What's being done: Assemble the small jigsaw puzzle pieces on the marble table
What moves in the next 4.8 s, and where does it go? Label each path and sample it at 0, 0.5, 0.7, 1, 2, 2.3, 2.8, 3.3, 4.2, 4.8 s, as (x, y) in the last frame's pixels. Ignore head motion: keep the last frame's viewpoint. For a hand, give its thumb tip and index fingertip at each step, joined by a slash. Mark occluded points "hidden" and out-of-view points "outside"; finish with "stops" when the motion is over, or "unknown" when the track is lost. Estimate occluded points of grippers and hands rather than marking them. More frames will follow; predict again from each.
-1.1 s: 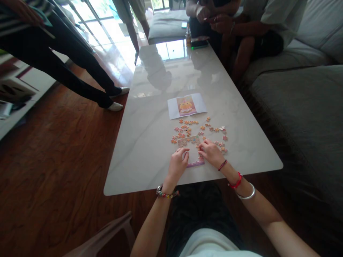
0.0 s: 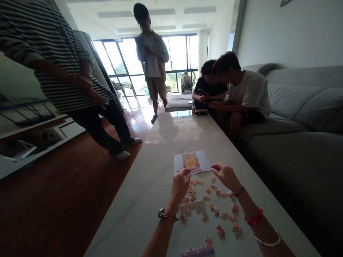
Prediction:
small beige puzzle piece: (212, 168) (213, 173) (216, 189) (221, 225) (207, 175) (207, 175) (208, 221) (208, 213) (206, 210) (208, 210)
left hand: (189, 175)/(192, 172) (188, 175)/(192, 173) (190, 201)/(194, 198) (191, 239)/(196, 235) (187, 182)/(190, 181) (187, 182)/(190, 180) (189, 232)/(194, 227) (196, 218)/(209, 215) stops
right hand: (212, 169)/(211, 170) (214, 173)/(213, 173) (219, 197)/(217, 196) (225, 229)/(223, 229) (208, 177)/(206, 179) (208, 177)/(206, 178) (208, 224)/(213, 220) (208, 218)/(212, 218) (210, 215)/(209, 216) (210, 214)/(208, 215)

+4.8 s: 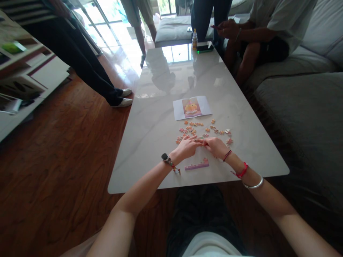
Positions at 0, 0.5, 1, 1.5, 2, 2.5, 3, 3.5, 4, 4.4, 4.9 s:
small beige puzzle piece: (204, 143) (202, 150) (187, 151) stops
left hand: (193, 148)/(204, 147) (192, 146)/(204, 147) (179, 149)/(183, 145) (185, 155)/(184, 152) (183, 153)/(184, 152) (184, 154)/(187, 150) (180, 159)/(186, 151) (178, 157)/(186, 153) (177, 152)/(182, 147) (183, 154)/(184, 143) (185, 153)/(187, 143)
right hand: (205, 146)/(203, 147) (204, 151)/(203, 153) (190, 152)/(189, 154) (187, 153)/(184, 153) (188, 153)/(183, 150) (188, 152)/(185, 153) (189, 154)/(184, 157) (188, 157)/(183, 156) (220, 145)/(216, 140) (223, 153)/(221, 146) (229, 155)/(227, 149)

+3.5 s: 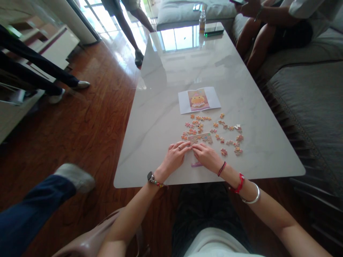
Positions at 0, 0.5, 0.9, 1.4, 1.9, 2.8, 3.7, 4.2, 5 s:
purple puzzle edge strip: (198, 164) (198, 164) (198, 164) (198, 164) (198, 164) (198, 164) (206, 161) stops
left hand: (184, 153)/(193, 149) (183, 147)/(189, 143) (189, 150)/(191, 138) (192, 149)/(194, 139) (192, 156)/(191, 144) (188, 159)/(189, 152) (197, 165)/(198, 161) (195, 164)/(196, 163) (196, 163)/(196, 160)
right hand: (195, 153)/(190, 152) (231, 142)/(226, 136) (233, 150)/(231, 143) (239, 153)/(237, 146) (245, 157)/(243, 150) (238, 153)/(239, 149) (244, 153)/(242, 150) (239, 152)/(240, 151) (244, 150)/(246, 151)

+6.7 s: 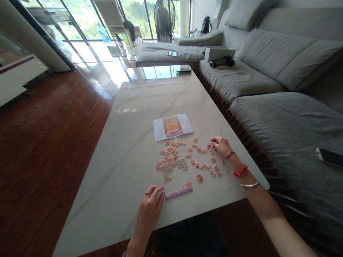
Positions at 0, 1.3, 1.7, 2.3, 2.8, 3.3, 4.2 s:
small pale pink puzzle piece: (211, 145) (184, 168) (186, 170) (187, 169) (186, 170) hidden hidden
small pink puzzle piece: hidden hidden hidden hidden hidden (217, 158) (189, 181)
left hand: (162, 194)/(164, 190) (179, 179)/(181, 172) (182, 180)/(187, 172) (180, 179)/(188, 172) (180, 179)/(187, 170) (176, 173)/(183, 167) (188, 197)/(192, 187)
right hand: (212, 142)/(210, 142) (185, 173)/(185, 174) (189, 172)/(188, 173) (189, 172)/(190, 174) (189, 173)/(189, 174) (221, 159)/(221, 159) (190, 181)/(191, 182)

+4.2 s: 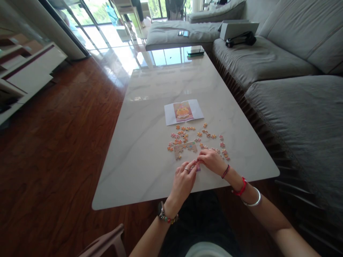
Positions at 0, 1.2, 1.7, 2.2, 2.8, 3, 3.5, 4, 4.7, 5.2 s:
left hand: (196, 174)/(200, 167) (198, 165)/(199, 160) (196, 163)/(194, 153) (179, 148)/(181, 141) (174, 134)/(176, 128) (170, 141)/(172, 136) (169, 157)/(170, 152) (196, 174)/(199, 163) (191, 173)/(196, 165) (193, 173)/(197, 164)
right hand: (199, 161)/(199, 162) (234, 153)/(231, 149) (221, 160)/(216, 155) (213, 140)/(209, 139) (211, 120)/(207, 121) (213, 124)/(209, 126) (213, 142)/(211, 143) (199, 157)/(199, 158) (198, 158)/(196, 161) (198, 160)/(198, 163)

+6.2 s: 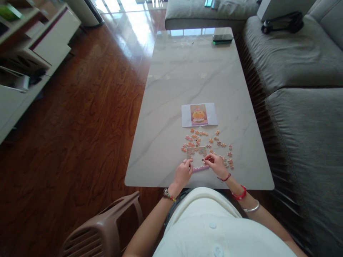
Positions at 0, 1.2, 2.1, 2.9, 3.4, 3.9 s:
left hand: (192, 167)/(194, 163) (191, 160)/(194, 155) (210, 154)/(210, 155) (205, 160)/(207, 156) (206, 162)/(208, 159) (211, 163)/(212, 163)
right hand: (205, 161)/(205, 161) (220, 149)/(217, 150) (219, 145)/(219, 142) (231, 160)/(230, 159) (233, 158)/(232, 157) (216, 168)/(215, 166)

